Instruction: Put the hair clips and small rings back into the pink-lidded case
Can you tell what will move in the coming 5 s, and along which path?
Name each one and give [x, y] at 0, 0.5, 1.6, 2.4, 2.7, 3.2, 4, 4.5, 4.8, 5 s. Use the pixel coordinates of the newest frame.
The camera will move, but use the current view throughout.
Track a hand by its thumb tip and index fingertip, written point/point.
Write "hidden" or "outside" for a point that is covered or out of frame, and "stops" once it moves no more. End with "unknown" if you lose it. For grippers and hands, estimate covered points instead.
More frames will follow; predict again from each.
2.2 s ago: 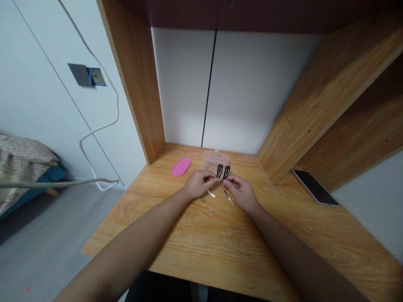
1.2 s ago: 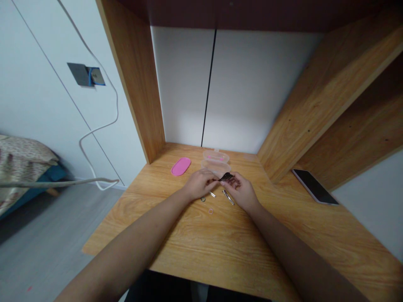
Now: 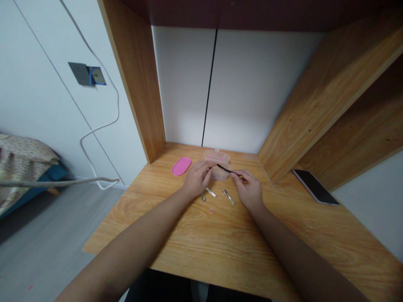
cream hair clip: [211, 192] [211, 192] [211, 192] [211, 191] [215, 193] [220, 185] [217, 168] [220, 167] [218, 166] [214, 165]
cream hair clip: [229, 197] [229, 197] [229, 197] hidden hidden [230, 183] [230, 173] [233, 176] [227, 174] [226, 175]
left hand: [212, 170]/[218, 165] [208, 170]/[209, 166] [210, 170]/[210, 165] [215, 194]/[213, 194] [217, 198]/[216, 195] [223, 187]/[219, 187] [213, 173]/[220, 166] [216, 173]/[218, 171] [215, 171]/[218, 171] [214, 170]/[217, 169]
right hand: [233, 174]/[230, 174] [233, 172]/[231, 169] [228, 182]/[228, 184] [225, 181]/[229, 186] [227, 179]/[229, 183] [231, 177]/[230, 178] [232, 176]/[229, 175] [231, 178]/[227, 175] stops

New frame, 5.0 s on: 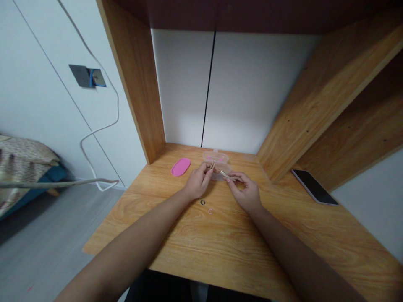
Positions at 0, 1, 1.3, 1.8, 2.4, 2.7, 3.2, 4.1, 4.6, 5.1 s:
cream hair clip: [213, 166] [217, 166] [218, 175] [218, 175] [218, 168] [220, 171] [221, 171] [215, 169] [215, 173] [213, 175]
cream hair clip: [225, 175] [238, 174] [236, 175] [227, 178] [230, 171] [228, 172] [226, 172] [227, 171] [226, 174] [219, 176]
left hand: [212, 171]/[216, 170] [216, 174]/[218, 176] [219, 178]/[219, 174] [218, 178]/[221, 175] [218, 177]/[220, 178] [220, 180]/[221, 181] [220, 180]/[222, 180] [216, 173]/[216, 180] [215, 173]/[219, 177] [210, 169]/[215, 173]
right hand: [229, 180]/[228, 175] [235, 173]/[235, 174] [227, 177]/[231, 176] [223, 180]/[221, 178] [226, 178]/[227, 172] [225, 181]/[225, 174] [225, 181]/[225, 174] [230, 175]/[234, 174] [230, 175]/[233, 171] [222, 184]/[221, 184]

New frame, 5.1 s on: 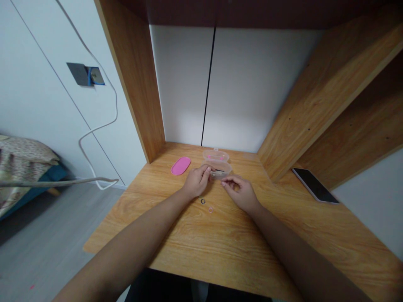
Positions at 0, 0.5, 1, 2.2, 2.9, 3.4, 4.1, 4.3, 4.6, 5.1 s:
small black ring: [203, 201] [206, 200] [210, 198] [213, 192] [211, 188] stops
small black ring: [203, 201] [206, 200] [209, 199] stops
small pink ring: [211, 210] [211, 210] [211, 210] [211, 210] [211, 210] [214, 200] [218, 189] stops
left hand: [211, 168]/[216, 172] [197, 160]/[204, 170] stops
right hand: [222, 183]/[221, 182] [208, 211]/[199, 204] [215, 197]/[210, 198] [215, 194]/[214, 193] [217, 192]/[216, 192] [211, 212]/[210, 208] [220, 188]/[221, 189] stops

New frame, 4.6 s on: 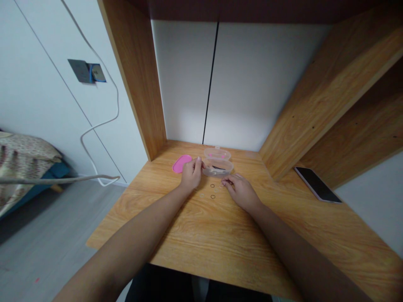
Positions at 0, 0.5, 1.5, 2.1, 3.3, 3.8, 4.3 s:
pink oval lid: [181, 164] [181, 164] [185, 160] [198, 153] [218, 161] [219, 166] [219, 167]
left hand: [199, 158]/[205, 169] [199, 158]/[205, 169] [188, 164]/[182, 157] [201, 160]/[193, 146] [215, 173]/[219, 166] [213, 173]/[220, 170] [215, 175]/[217, 164]
right hand: [224, 182]/[223, 183] [223, 184]/[221, 185] [230, 180]/[226, 181] [224, 184]/[221, 184] [229, 177]/[226, 171] [229, 177]/[229, 164] [227, 179]/[225, 165]

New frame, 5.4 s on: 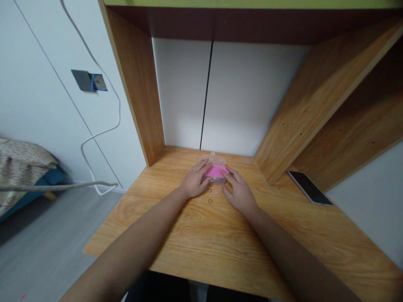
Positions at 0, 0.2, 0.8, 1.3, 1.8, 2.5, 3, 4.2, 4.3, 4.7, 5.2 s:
small pink ring: [217, 191] [217, 191] hidden hidden [216, 187] [217, 182] [218, 179] [217, 182] [217, 182] [217, 181] [225, 178]
left hand: [211, 179]/[214, 164] [199, 171]/[206, 161] [190, 166]/[193, 164] [190, 167]/[193, 165] [198, 171]/[203, 173] [214, 184]/[214, 184] [207, 170]/[206, 175] [215, 183]/[216, 184] [215, 183]/[215, 185] [216, 183]/[217, 185] [215, 180]/[215, 169]
right hand: [225, 185]/[221, 170] [226, 184]/[222, 170] [198, 228]/[191, 199] [205, 211]/[200, 194] [218, 189]/[216, 189] [220, 185]/[219, 182] [228, 179]/[229, 178] [220, 186]/[216, 182] [220, 186]/[216, 182] [221, 186]/[218, 182] [227, 179]/[227, 178]

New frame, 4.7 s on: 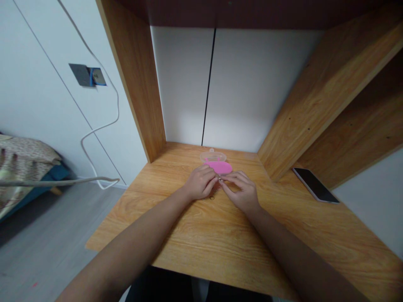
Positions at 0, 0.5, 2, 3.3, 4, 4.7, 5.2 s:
small pink ring: [219, 178] [227, 175] hidden hidden hidden hidden hidden
left hand: [217, 180]/[219, 181] [217, 176]/[217, 165] [214, 174]/[216, 168] [209, 169]/[212, 163] [213, 175]/[216, 170] [218, 182]/[220, 179] [218, 180]/[219, 178]
right hand: [223, 183]/[220, 179] [230, 176]/[229, 175] [231, 172]/[230, 167] [222, 186]/[222, 187] [222, 183]/[221, 182] [224, 182]/[220, 180] [223, 182]/[219, 179]

